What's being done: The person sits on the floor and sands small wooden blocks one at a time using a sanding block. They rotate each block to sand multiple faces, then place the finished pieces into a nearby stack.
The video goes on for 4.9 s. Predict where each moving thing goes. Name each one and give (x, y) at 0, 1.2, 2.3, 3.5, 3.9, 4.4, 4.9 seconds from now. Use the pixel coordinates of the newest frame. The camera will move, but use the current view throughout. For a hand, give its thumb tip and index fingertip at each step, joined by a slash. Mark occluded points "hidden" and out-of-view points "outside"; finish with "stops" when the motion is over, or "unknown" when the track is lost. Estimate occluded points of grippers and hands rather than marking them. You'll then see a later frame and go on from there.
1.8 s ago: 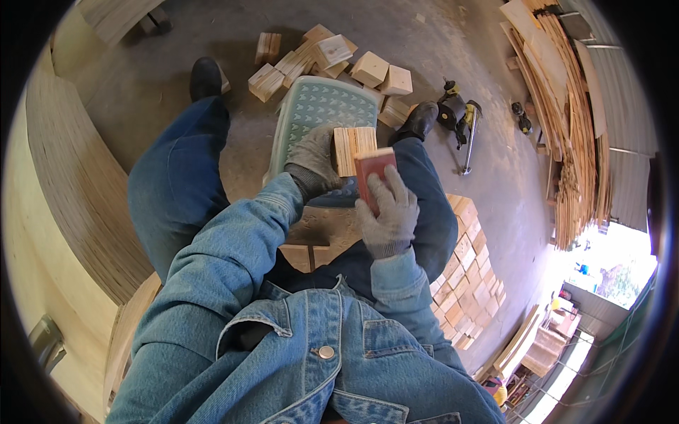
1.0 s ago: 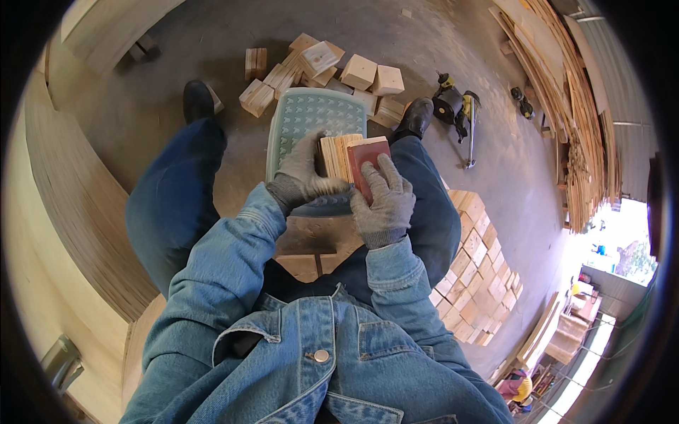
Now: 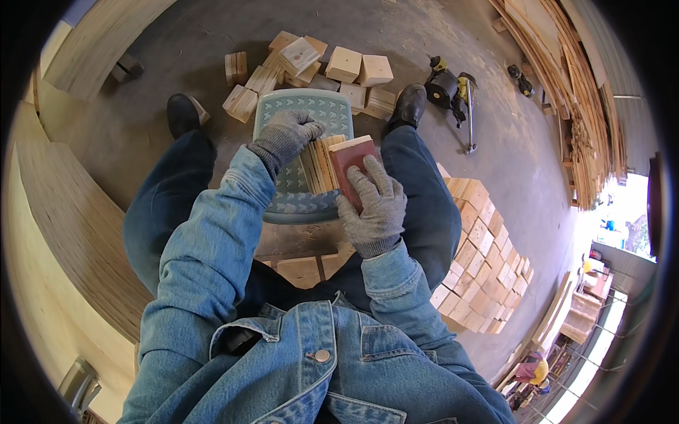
red sanding block: (354, 166) (357, 166) (364, 160) (362, 167) (366, 170) (375, 174) (334, 124)
left hand: (321, 128)/(318, 129) (251, 106)/(237, 95) (310, 164)/(290, 139) (309, 172)/(301, 139) (323, 189)/(297, 131) (338, 192)/(317, 139) (342, 185)/(327, 144)
right hand: (345, 202)/(352, 172) (345, 199)/(354, 168) (345, 188)/(368, 160) (350, 193)/(368, 167) (354, 195)/(371, 170) (360, 206)/(377, 176) (331, 159)/(334, 127)

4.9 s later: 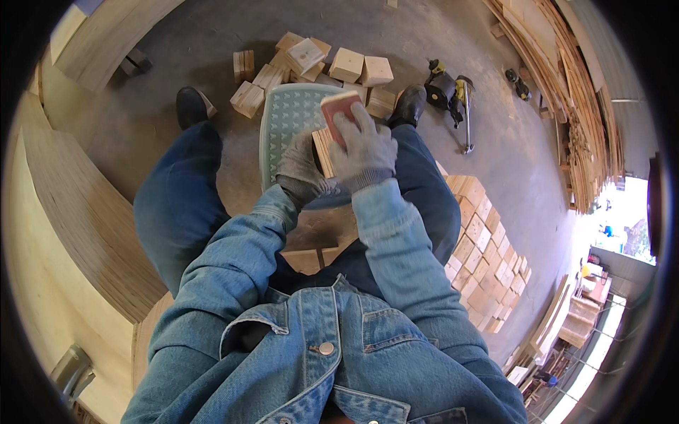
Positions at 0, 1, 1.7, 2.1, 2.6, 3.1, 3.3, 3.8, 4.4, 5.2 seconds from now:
layered wooden block: (324, 153) (346, 152) (342, 152) (340, 152) (345, 152) (347, 153) (343, 154) (342, 164) stops
red sanding block: (342, 117) (377, 167) (373, 147) (371, 153) (370, 120) (393, 144) (388, 129) (386, 145) (392, 147) (387, 144)
left hand: (347, 173)/(334, 135) (347, 174)/(340, 133) (347, 164)/(340, 144) (348, 171)/(339, 137) (351, 173)/(339, 138) (348, 171)/(339, 137) (347, 178)/(336, 132) (338, 176)/(334, 142) (350, 197)/(334, 141) (347, 191)/(335, 143)
right hand: (338, 149)/(342, 119) (367, 195)/(380, 165) (368, 158)/(380, 134) (365, 182)/(370, 152) (369, 131)/(374, 104) (389, 141)/(384, 128) (393, 128)/(384, 115) (390, 149)/(380, 129) (399, 158)/(390, 135) (392, 153)/(388, 134)

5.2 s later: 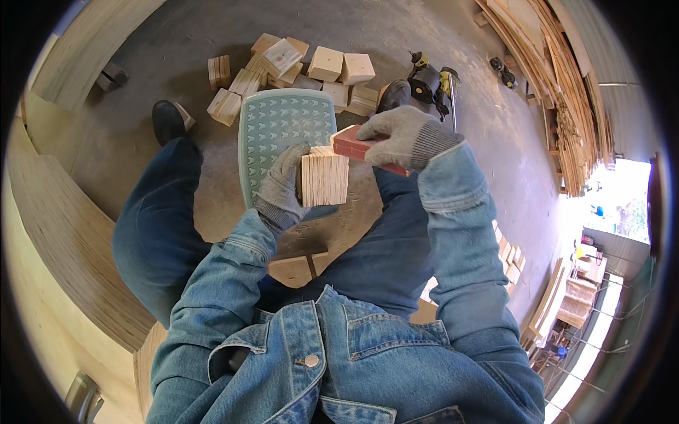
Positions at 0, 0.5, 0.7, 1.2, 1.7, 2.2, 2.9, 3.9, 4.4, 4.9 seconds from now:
layered wooden block: (325, 177) (327, 178) (323, 177) (329, 181) (327, 183) (325, 179) (322, 160) (322, 154) (308, 162) (308, 163)
red sanding block: (366, 149) (366, 147) (365, 149) (358, 150) (335, 144) (364, 152) (366, 152) (325, 194) (320, 158) (303, 118)
left hand: (328, 200)/(312, 151) (332, 201)/(315, 149) (328, 202)/(309, 153) (328, 200)/(312, 153) (323, 201)/(310, 154) (327, 198)/(310, 150) (327, 185)/(310, 139) (327, 174)/(314, 145) stops
right hand: (372, 160)/(367, 138) (363, 152)/(365, 133) (368, 158)/(361, 135) (362, 160)/(355, 139) (340, 156)/(335, 136) (368, 165)/(357, 140) (366, 179)/(375, 145) (324, 228)/(321, 200) (314, 191)/(317, 159) (297, 148)/(300, 117)

